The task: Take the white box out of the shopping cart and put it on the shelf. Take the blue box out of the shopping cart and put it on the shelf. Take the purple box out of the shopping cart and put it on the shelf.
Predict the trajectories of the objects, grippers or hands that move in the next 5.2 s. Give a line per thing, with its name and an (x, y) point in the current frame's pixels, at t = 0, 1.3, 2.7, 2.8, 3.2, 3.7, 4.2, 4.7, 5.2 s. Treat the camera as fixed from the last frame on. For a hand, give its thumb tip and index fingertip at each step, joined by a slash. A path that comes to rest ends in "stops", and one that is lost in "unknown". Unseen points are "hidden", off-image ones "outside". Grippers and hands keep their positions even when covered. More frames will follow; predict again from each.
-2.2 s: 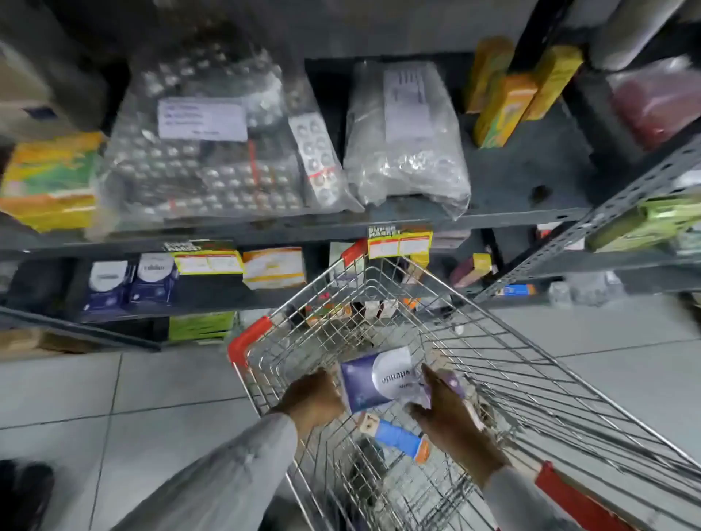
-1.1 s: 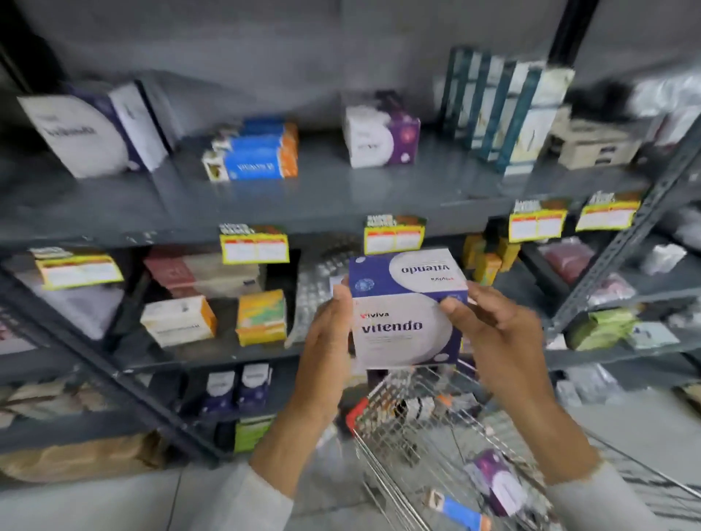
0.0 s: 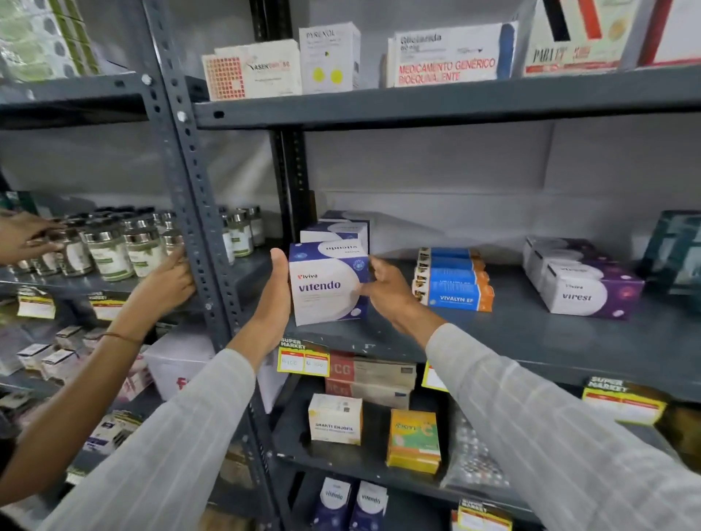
blue and orange Vivalyn box: hidden outside (508, 327) (482, 320) (461, 317) (467, 317) stops
left hand: (276, 247)/(321, 263) outside (416, 337)/(410, 335) (419, 338)/(406, 331) (422, 332)/(409, 318) outside/(545, 528) outside outside outside
right hand: (350, 288)/(356, 264) outside (534, 336)/(523, 314) (503, 327)/(493, 307) (487, 325)/(478, 303) outside outside outside outside

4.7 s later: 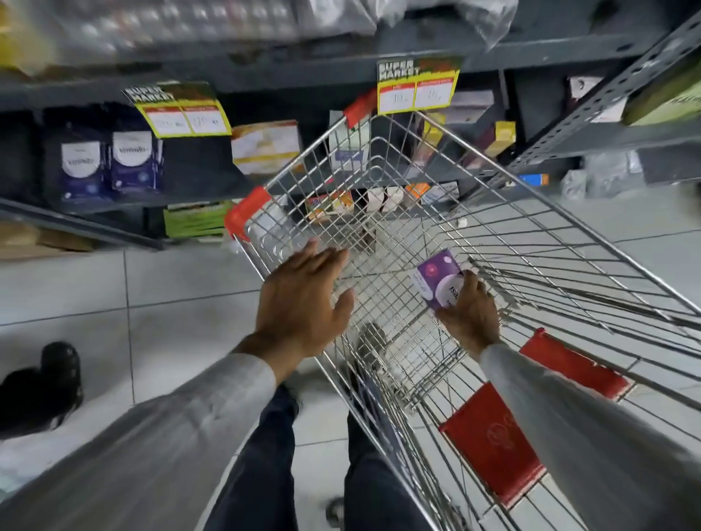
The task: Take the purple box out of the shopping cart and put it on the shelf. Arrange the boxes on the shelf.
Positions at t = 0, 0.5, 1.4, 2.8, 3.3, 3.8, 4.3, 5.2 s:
purple Virest box: (440, 279) (434, 147) hidden hidden hidden hidden hidden hidden
left hand: (352, 288)/(344, 249) (206, 115)/(184, 5) unknown
right hand: (428, 304)/(461, 277) (453, 259)/(521, 57) unknown

